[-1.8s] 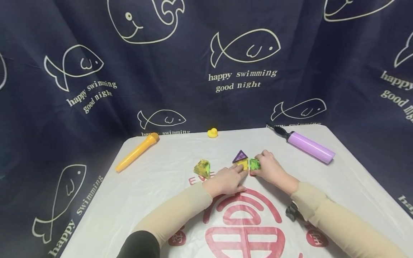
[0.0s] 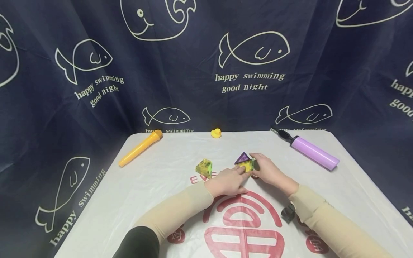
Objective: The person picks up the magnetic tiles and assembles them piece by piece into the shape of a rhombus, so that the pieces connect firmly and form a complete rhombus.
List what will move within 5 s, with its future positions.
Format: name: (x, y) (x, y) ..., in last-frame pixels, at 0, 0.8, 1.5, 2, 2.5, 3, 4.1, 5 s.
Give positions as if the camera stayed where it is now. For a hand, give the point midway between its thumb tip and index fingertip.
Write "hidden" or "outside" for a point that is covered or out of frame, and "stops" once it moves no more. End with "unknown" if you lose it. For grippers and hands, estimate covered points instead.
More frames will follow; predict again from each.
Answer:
yellow-green magnetic tile pyramid: (205, 168) (205, 168) (205, 168) (205, 168) (205, 168) (205, 168) (223, 167) (227, 167)
purple, yellow and green magnetic tile assembly: (246, 163) (245, 162) (245, 165) (245, 166) (247, 167) (248, 168) (241, 167) (238, 168)
right hand: (255, 163) (253, 163) (253, 164) (253, 166) (253, 167) (252, 169) (247, 167) (245, 167)

